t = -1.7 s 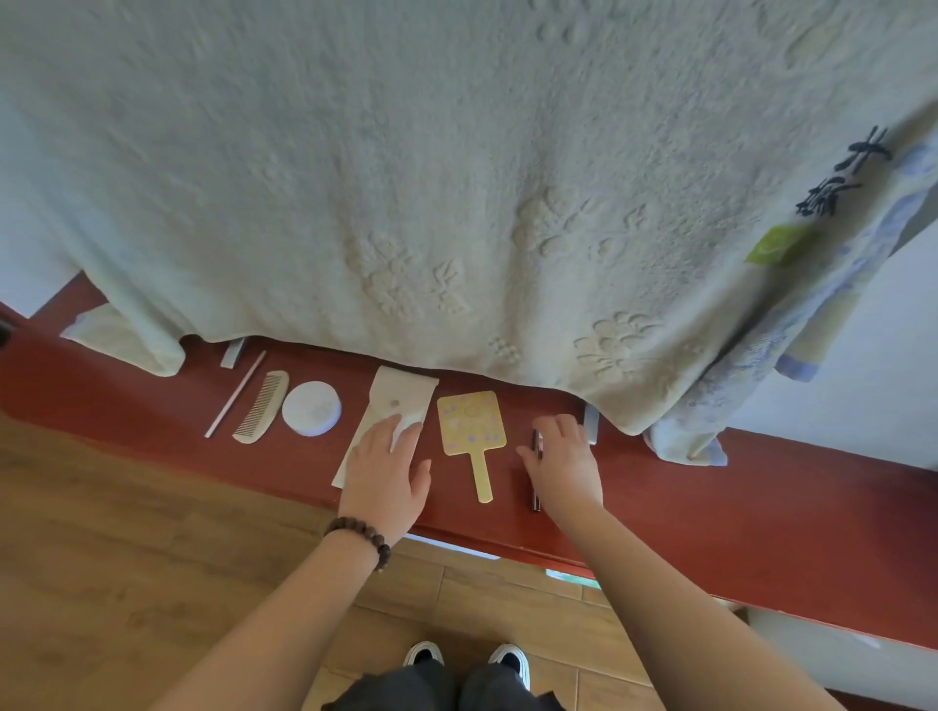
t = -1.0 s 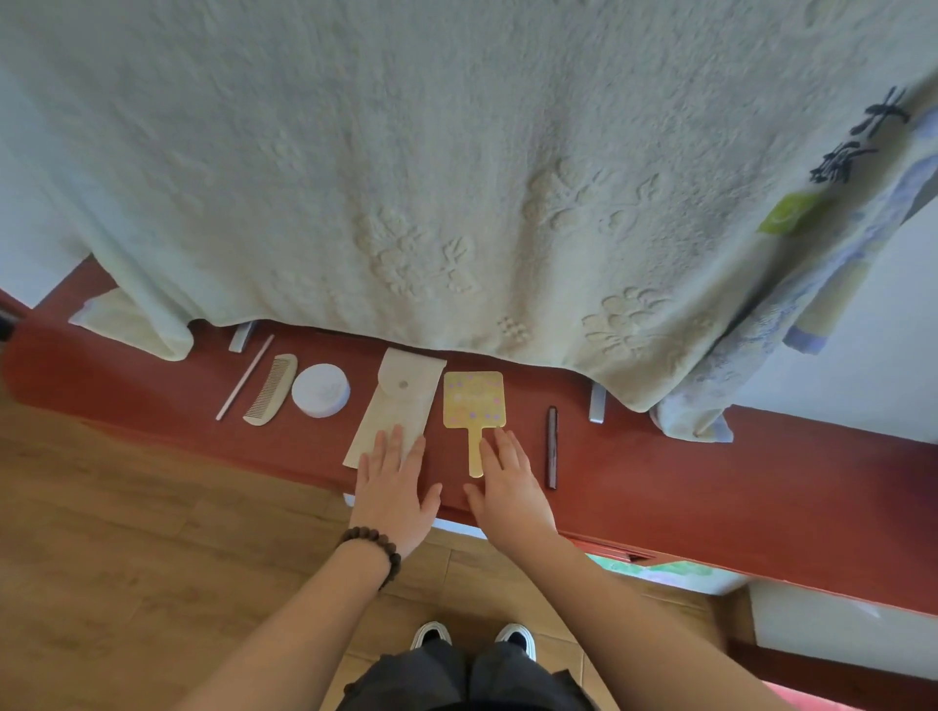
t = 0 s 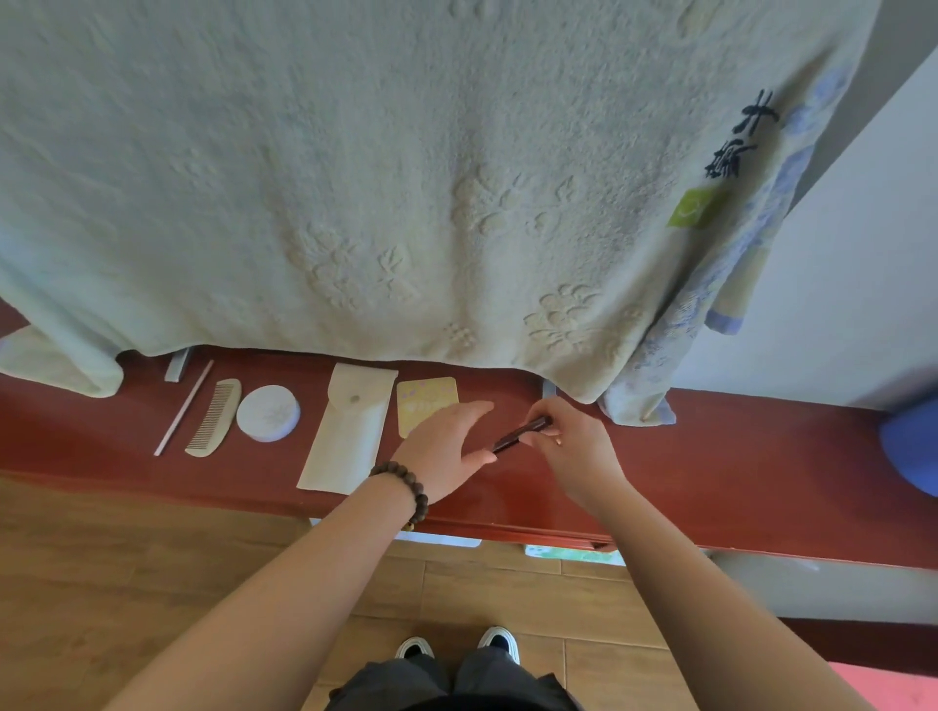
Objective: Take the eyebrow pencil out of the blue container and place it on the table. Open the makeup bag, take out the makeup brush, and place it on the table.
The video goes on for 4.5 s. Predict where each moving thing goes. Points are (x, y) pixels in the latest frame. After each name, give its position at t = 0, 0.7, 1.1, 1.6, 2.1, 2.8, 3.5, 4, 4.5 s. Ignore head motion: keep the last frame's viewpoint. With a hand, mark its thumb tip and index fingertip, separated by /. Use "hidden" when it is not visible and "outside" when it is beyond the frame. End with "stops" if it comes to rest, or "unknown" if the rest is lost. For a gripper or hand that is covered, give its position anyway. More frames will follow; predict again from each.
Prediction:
dark eyebrow pencil: (516, 437) (526, 421) (488, 451) (490, 430) (492, 438) stops
short dark pencil cap: hidden hidden (563, 385) (536, 421) (518, 439) stops
cream makeup pouch: (347, 428) (347, 428) (347, 428) (347, 428) (347, 428) (347, 428) (347, 428) (337, 423) (256, 415)
left hand: (492, 447)/(491, 399) (539, 425)/(534, 427) (499, 452)/(497, 457) (496, 444)/(476, 422) (502, 447)/(480, 435) (472, 438)/(453, 420) (277, 439)/(276, 416) (222, 422)/(230, 396) (253, 404)/(247, 370)
right hand: (525, 433)/(527, 426) (553, 389)/(540, 371) (564, 379)/(563, 362) (526, 436)/(531, 403) (510, 452)/(516, 415) (518, 452)/(526, 408) (325, 456)/(374, 419) (328, 448)/(359, 433) (256, 442)/(281, 418)

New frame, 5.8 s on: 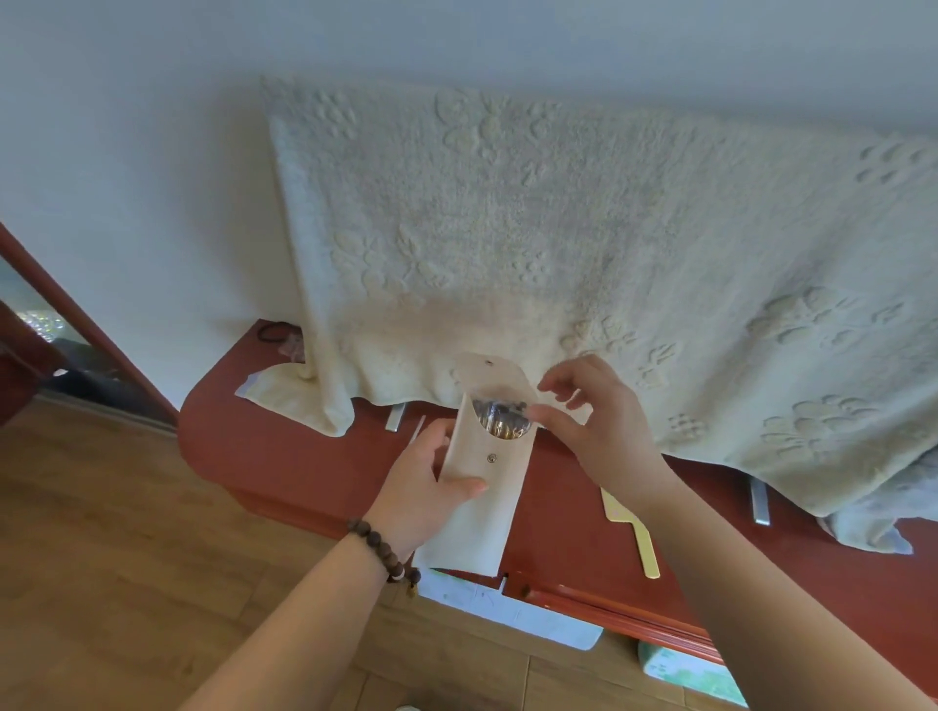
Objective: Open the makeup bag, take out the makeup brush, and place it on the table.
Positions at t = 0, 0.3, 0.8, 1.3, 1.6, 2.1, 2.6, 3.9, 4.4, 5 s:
cream makeup pouch: (482, 484) (478, 484) (457, 510) (406, 533) (401, 540) (420, 521) (453, 502) (471, 503) (440, 505) (419, 522)
makeup brush in clear sleeve: hidden hidden (511, 401) (528, 487) (512, 499) stops
makeup brush in clear sleeve: hidden hidden hidden hidden hidden hidden hidden (567, 365) (544, 494) (524, 504)
left hand: (486, 479)/(479, 434) (479, 479)/(473, 435) (460, 505)/(452, 461) (410, 530)/(396, 495) (405, 534)/(389, 497) (423, 517)/(411, 480) (453, 499)/(444, 454) (469, 494)/(466, 450) (442, 500)/(435, 463) (423, 516)/(413, 479)
right hand: (527, 408)/(540, 391) (522, 398)/(531, 400) (505, 415)/(510, 411) (527, 486)/(534, 481) (511, 492)/(514, 495) (465, 451)/(475, 432) (488, 426)/(485, 426) (578, 349)/(576, 348) (546, 473)/(553, 469) (521, 481)/(537, 483)

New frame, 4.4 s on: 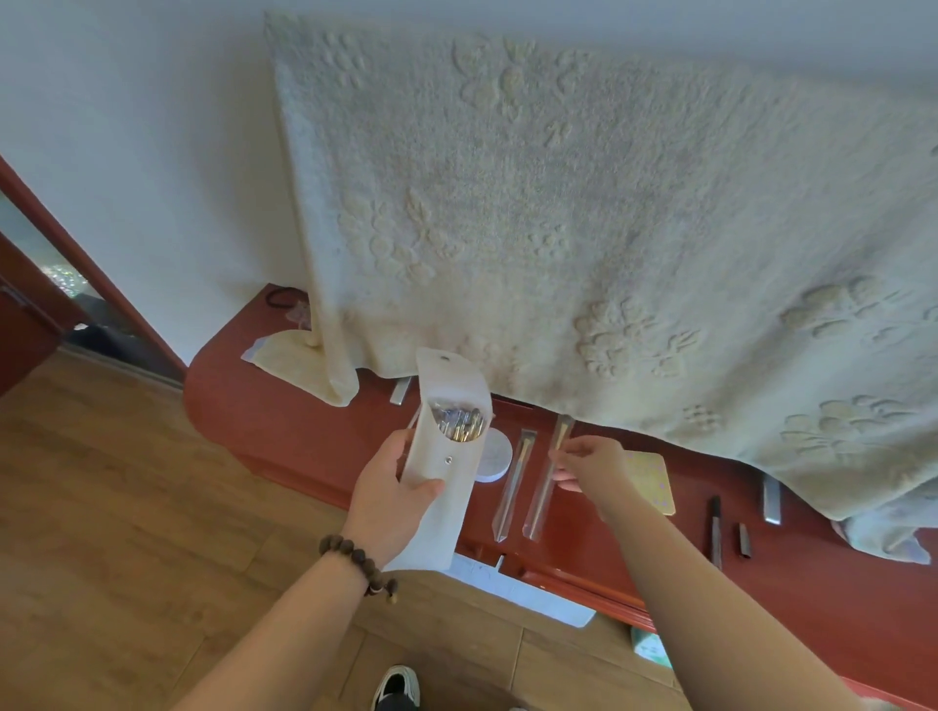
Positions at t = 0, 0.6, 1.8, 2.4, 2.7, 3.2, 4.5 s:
cream makeup pouch: (438, 484) (417, 499) (532, 450) (551, 452) (558, 465) (580, 485) (580, 495)
makeup brush in clear sleeve: (547, 478) (526, 485) (492, 480) stops
left hand: (440, 479)/(435, 441) (420, 494)/(412, 456) (548, 409)/(545, 380) (571, 412)/(556, 384) (574, 427)/(567, 396) (598, 437)/(590, 430) (572, 502)/(572, 464)
right hand: (550, 457)/(558, 453) (524, 464)/(541, 466) (593, 370)/(580, 355) (591, 391)/(573, 378) (600, 417)/(578, 401) (615, 466)/(614, 422) (632, 514)/(638, 493)

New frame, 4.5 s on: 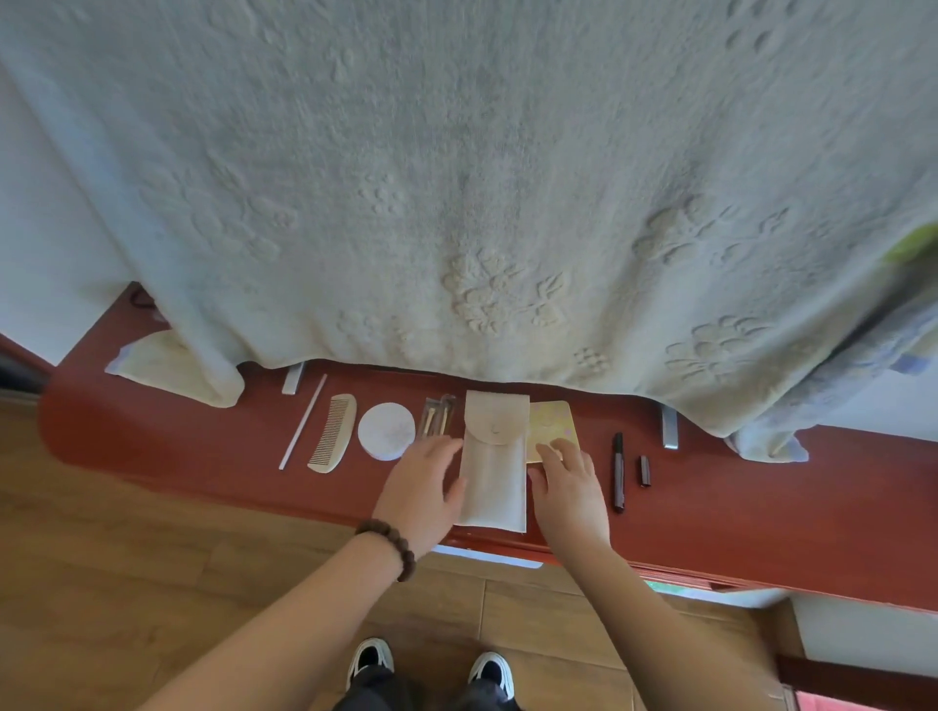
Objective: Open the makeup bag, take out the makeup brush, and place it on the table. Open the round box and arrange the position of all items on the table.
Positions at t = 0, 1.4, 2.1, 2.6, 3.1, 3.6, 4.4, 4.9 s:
round white compact box: (387, 431) (359, 428) (205, 394) (162, 400) (251, 403) (319, 424) (272, 413) (272, 413)
left hand: (466, 467)/(465, 429) (262, 438)/(267, 393) (286, 449)/(299, 368) (278, 458)/(284, 370) (328, 460)/(306, 369) (317, 473)/(298, 389) (301, 464)/(283, 394) (219, 440)/(220, 404)
right hand: (534, 466)/(541, 444) (360, 459)/(382, 395) (267, 423)/(295, 367) (315, 331)/(308, 356) (365, 315)/(370, 340) (374, 357)/(381, 372) (400, 353)/(410, 361) (264, 419)/(313, 418)

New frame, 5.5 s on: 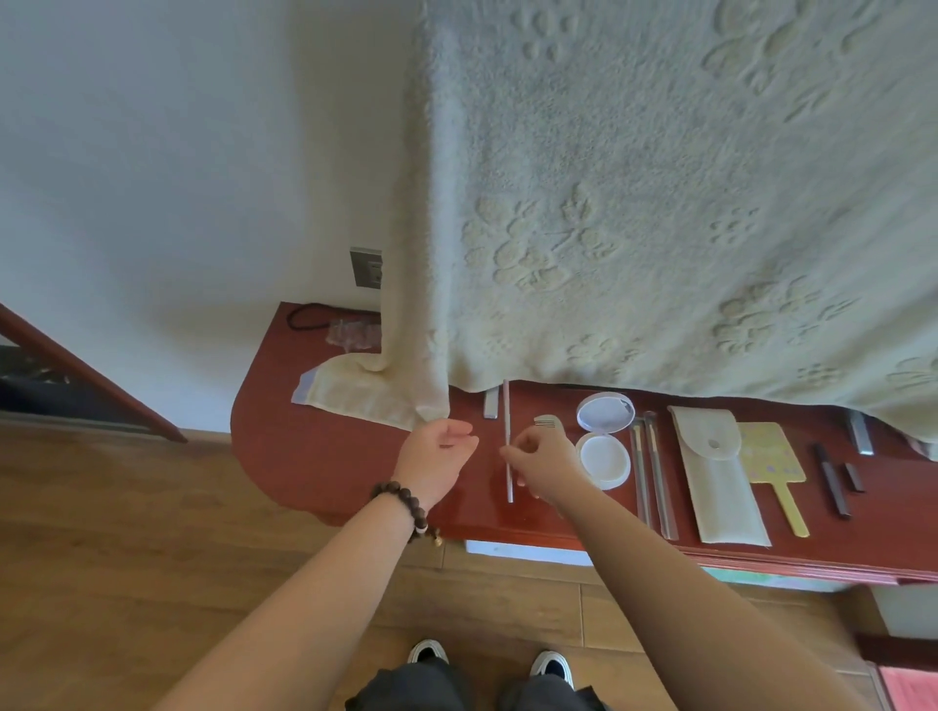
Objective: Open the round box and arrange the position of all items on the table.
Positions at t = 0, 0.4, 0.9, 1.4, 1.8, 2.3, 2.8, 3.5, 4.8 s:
thin pale pink makeup pencil: (507, 441) (506, 454) (504, 458) (488, 489) (504, 456) (509, 458) (510, 452) (513, 437) (524, 432)
slim pale pencil cap: hidden hidden hidden (563, 383) (549, 406) (533, 440) stops
cream comb: (548, 425) (548, 425) (548, 425) (548, 425) (548, 425) (548, 425) (548, 425) (548, 425) (553, 445)
left hand: (473, 434)/(473, 425) (514, 439)/(516, 437) (510, 441)/(522, 444) (494, 466)/(500, 471) (510, 471)/(514, 443) (519, 464)/(504, 442) (517, 452)/(501, 441) (541, 508)/(524, 442) (569, 503)/(548, 443)
right hand: (507, 446)/(514, 458) (502, 465)/(513, 476) (524, 393)/(505, 378) (565, 374)/(557, 363) (540, 430)/(544, 391) (525, 457)/(530, 419) (519, 461)/(526, 427) (535, 531)/(555, 465) (596, 484)/(624, 434)

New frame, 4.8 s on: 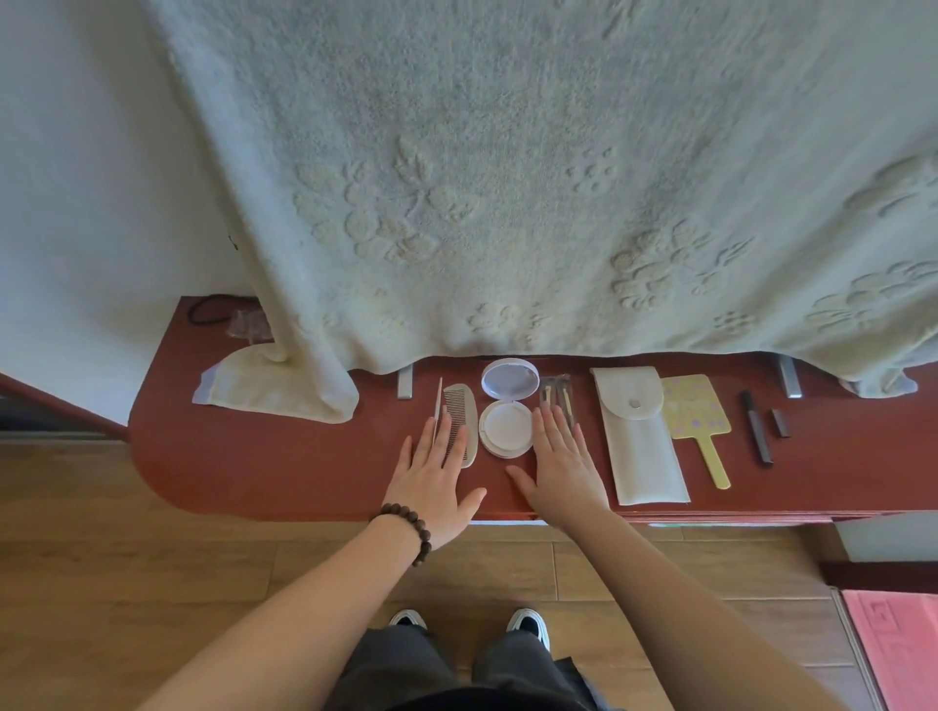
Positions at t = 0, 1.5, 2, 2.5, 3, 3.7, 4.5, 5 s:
dark eyebrow pencil: (756, 428) (756, 428) (756, 428) (756, 428) (756, 398) (714, 407) (722, 429) (722, 429)
short dark pencil cap: (780, 424) (780, 424) (780, 424) (780, 424) (765, 422) (743, 418) (770, 430) hidden
cream makeup pouch: (640, 435) (619, 431) (626, 430) stops
makeup brush in clear sleeve: (547, 396) (549, 416) (560, 438) stops
makeup brush in clear sleeve: (566, 399) (563, 413) (581, 437) stops
left hand: (483, 480)/(461, 420) (597, 494)/(577, 435) (617, 519)/(572, 456) (658, 517)/(635, 446) (674, 518)/(631, 447) (672, 516)/(632, 446) (662, 515)/(643, 447) (657, 520)/(639, 451)
right hand: (510, 457)/(540, 403) (621, 467)/(621, 418) (615, 484)/(610, 434) (686, 461)/(703, 422) (744, 436)/(764, 397) (703, 449)/(712, 410) (663, 468)/(654, 425) (731, 430)/(745, 385)

